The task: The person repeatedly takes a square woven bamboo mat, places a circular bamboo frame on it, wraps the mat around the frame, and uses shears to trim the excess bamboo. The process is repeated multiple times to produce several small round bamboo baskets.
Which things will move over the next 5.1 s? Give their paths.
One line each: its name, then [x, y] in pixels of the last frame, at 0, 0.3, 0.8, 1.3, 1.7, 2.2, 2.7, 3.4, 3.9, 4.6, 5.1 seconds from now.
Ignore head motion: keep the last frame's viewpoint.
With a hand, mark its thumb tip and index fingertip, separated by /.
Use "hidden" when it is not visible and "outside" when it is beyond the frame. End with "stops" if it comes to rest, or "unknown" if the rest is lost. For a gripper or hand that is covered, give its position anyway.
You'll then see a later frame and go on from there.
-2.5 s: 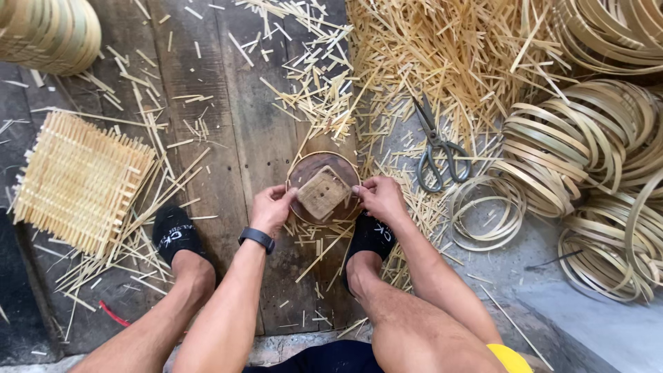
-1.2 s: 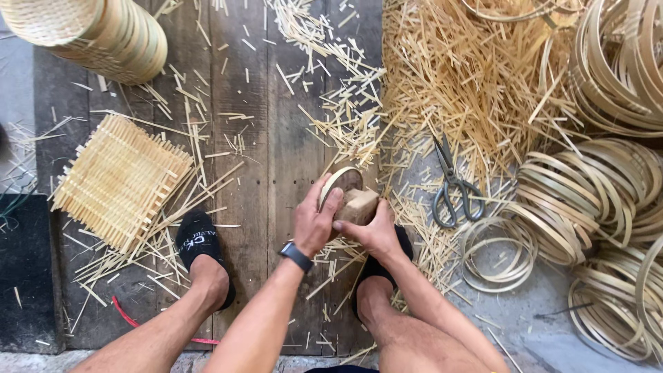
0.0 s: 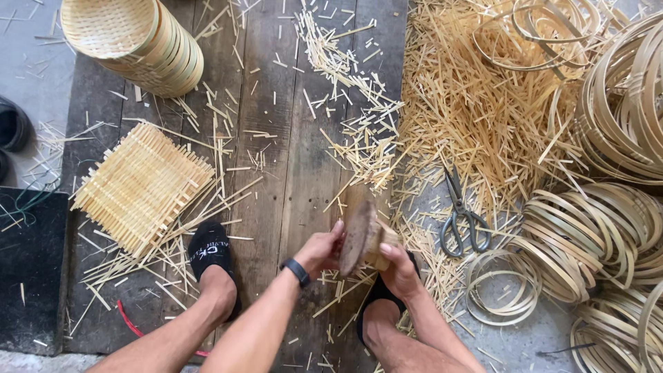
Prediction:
round wooden mold with block handle: [362, 234] [330, 229] [324, 215] [324, 211] [324, 211] [324, 211] [324, 211] [324, 211] hidden hidden hidden
woven bamboo mat: [143, 188] [143, 188] [141, 166] [140, 164] [147, 167] [147, 165] [148, 168] [160, 171] [311, 198] [327, 214] [323, 213]
left hand: [338, 224]/[346, 236] [295, 212]/[290, 202] [173, 213]/[151, 200] [163, 203]/[161, 183] [185, 211]/[204, 196] [195, 201]/[195, 195] [192, 207]/[164, 183] [126, 198]/[117, 203] [263, 203]/[254, 187] [294, 214]/[287, 202] [292, 214]/[287, 204]
right hand: [386, 248]/[371, 220] [352, 235]/[354, 232] [357, 233]/[350, 237] [365, 234]/[355, 239] [365, 235]/[356, 239] [365, 235]/[356, 239] [365, 236]/[355, 238] [369, 235]/[360, 238] [391, 207]/[370, 208] [360, 220]/[364, 211] [358, 219]/[365, 212]

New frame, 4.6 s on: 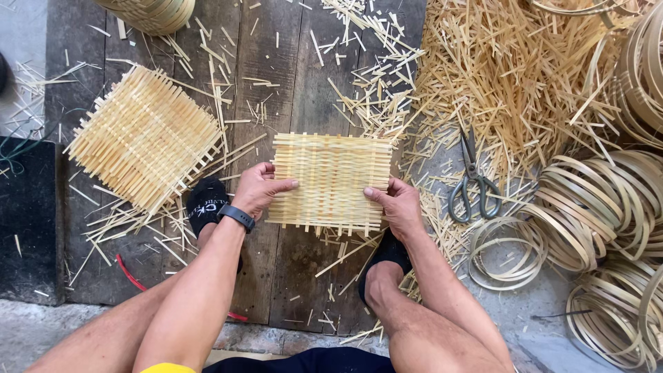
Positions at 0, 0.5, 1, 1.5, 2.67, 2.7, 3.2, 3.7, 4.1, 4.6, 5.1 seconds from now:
thin bamboo hoop: hidden hidden hidden hidden hidden hidden hidden [510, 257] [526, 247] [378, 322] [349, 301]
left hand: [295, 183]/[287, 169] [293, 183]/[286, 171] [325, 213]/[342, 173] [323, 223]/[344, 188] [323, 217]/[345, 190] [322, 217]/[345, 191] [331, 219]/[346, 187] [374, 207]/[378, 175] [468, 274]/[490, 255] [333, 182]/[364, 260] [299, 185]/[297, 243]
right hand: [367, 191]/[371, 181] [365, 191]/[373, 183] [361, 189]/[369, 184] [363, 191]/[371, 184] [341, 141]/[340, 140] [342, 141]/[340, 140] [396, 145]/[400, 135] [487, 241]/[493, 244] [514, 285]/[514, 270] [347, 255]/[363, 241] [319, 244]/[330, 240]

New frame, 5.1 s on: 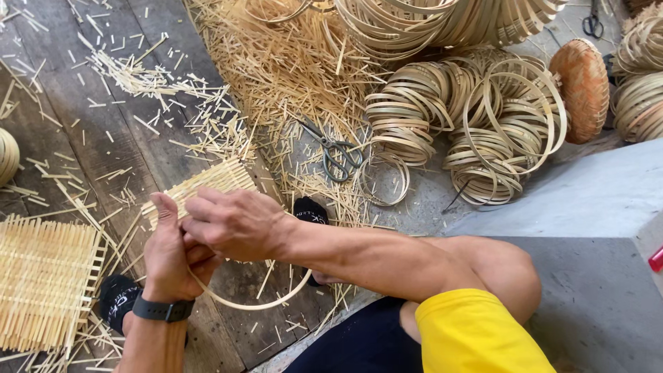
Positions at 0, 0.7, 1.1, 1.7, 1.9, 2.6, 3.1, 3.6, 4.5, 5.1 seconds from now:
thin bamboo hoop: [249, 259] [215, 220] [205, 209] [218, 209] [220, 207] [221, 205] [224, 203] [217, 203] [217, 201] [224, 200]
left hand: [152, 200]/[180, 241] [155, 193]/[163, 211] [140, 193]/[151, 212] [183, 218]/[178, 215] [190, 221]/[182, 217] [190, 218]/[184, 218] [183, 203]/[183, 201] [197, 173]/[200, 171] [199, 174]/[200, 173] [208, 175]/[203, 171]
right hand: [195, 231]/[202, 224] [244, 162]/[259, 189] [248, 156]/[244, 182] [246, 188]/[248, 180] [248, 184]/[248, 179] [247, 182]/[247, 177] [249, 181]/[249, 177] [237, 179]/[242, 175] [198, 169]/[195, 165] [218, 128]/[212, 128]

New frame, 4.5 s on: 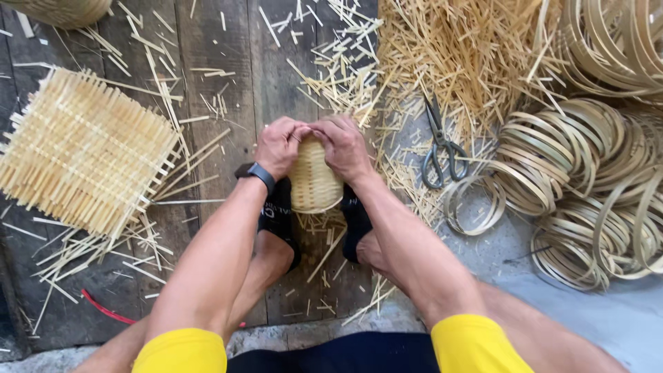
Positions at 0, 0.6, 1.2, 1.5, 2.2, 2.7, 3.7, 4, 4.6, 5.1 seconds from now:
round wooden mold with block handle: hidden hidden [307, 192] [309, 176] [329, 165] [341, 164] [335, 167] stops
woven bamboo mat: [315, 172] [312, 165] [290, 170] [289, 170] [309, 155] [319, 157] [316, 167] stops
thin bamboo hoop: [315, 171] [316, 167] hidden hidden hidden hidden hidden hidden [331, 165] [332, 165]
metal shears: [439, 144] [439, 144] [426, 147] [417, 151] [379, 178] [370, 160] [362, 159] [372, 159] stops
left hand: [305, 128]/[307, 126] [314, 133]/[308, 123] [292, 226]/[294, 216] [335, 192]/[306, 146] [355, 182]/[310, 143] [358, 187]/[334, 139] [345, 190]/[333, 141] [344, 184]/[317, 138] [355, 182]/[318, 143] [350, 188]/[327, 141]
right hand: [317, 130]/[315, 123] [366, 95]/[352, 88] [432, 186]/[439, 175] [423, 177]/[440, 159] [391, 196]/[410, 176] [387, 175]/[405, 161] [382, 170]/[395, 159] [395, 167]/[402, 163] [385, 171]/[407, 148] [381, 175]/[405, 149]

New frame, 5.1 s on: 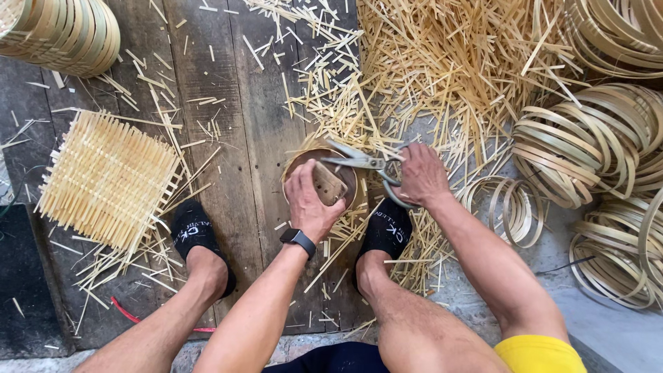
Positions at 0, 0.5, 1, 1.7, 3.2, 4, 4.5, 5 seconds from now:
round wooden mold with block handle: [323, 181] [326, 182] [334, 183] [336, 195] [324, 179] [335, 193] [380, 197] [375, 216]
woven bamboo mat: [320, 180] [324, 181] [330, 181] [343, 179] [324, 179] [323, 179] [271, 178] [193, 11]
thin bamboo hoop: [320, 180] [324, 181] [330, 181] [343, 179] [324, 179] [323, 179] [271, 178] [193, 11]
metal shears: [377, 164] [373, 164] [377, 161] [434, 148] stops
left hand: [342, 201]/[312, 158] [345, 198]/[305, 162] [337, 210]/[331, 161] [339, 159]/[335, 153] [309, 200]/[313, 198] [299, 171]/[310, 168] [239, 172]/[240, 170] [207, 109]/[212, 107]
right hand: [385, 183]/[409, 154] [387, 179]/[403, 161] [393, 179]/[409, 160] [374, 188]/[378, 175] [352, 196]/[353, 200] [340, 199]/[349, 188] [400, 201]/[379, 187] [395, 223]/[374, 213]

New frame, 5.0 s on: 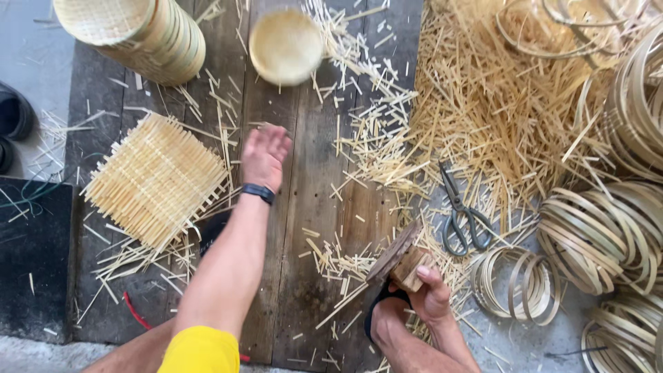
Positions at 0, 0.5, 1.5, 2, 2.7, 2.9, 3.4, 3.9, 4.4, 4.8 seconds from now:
round wooden mold with block handle: [402, 259] [353, 216] [351, 207] hidden hidden hidden hidden hidden hidden hidden
woven bamboo mat: [155, 181] [155, 181] [143, 157] [348, 209] [350, 207] [355, 206] stops
thin bamboo hoop: [535, 289] [535, 289] [535, 289] [535, 289] [535, 289] [535, 289] [549, 290] [458, 262] [415, 334] [402, 328]
left hand: [271, 128]/[275, 127] [324, 205]/[317, 193] [163, 166]/[169, 168] [346, 269]/[351, 248] [316, 204]/[308, 194] [316, 204]/[311, 193] [285, 177]/[263, 160] [400, 206]/[415, 216] [371, 203]/[389, 253] [365, 199]/[359, 254]
right hand: [423, 270]/[401, 256] [376, 222]/[372, 222] [389, 228]/[379, 234] [384, 219]/[385, 209] [386, 219]/[390, 211] [397, 220]/[403, 210] [539, 303]/[540, 300] [486, 336]/[481, 323] [401, 288]/[403, 277] [383, 255]/[376, 250]

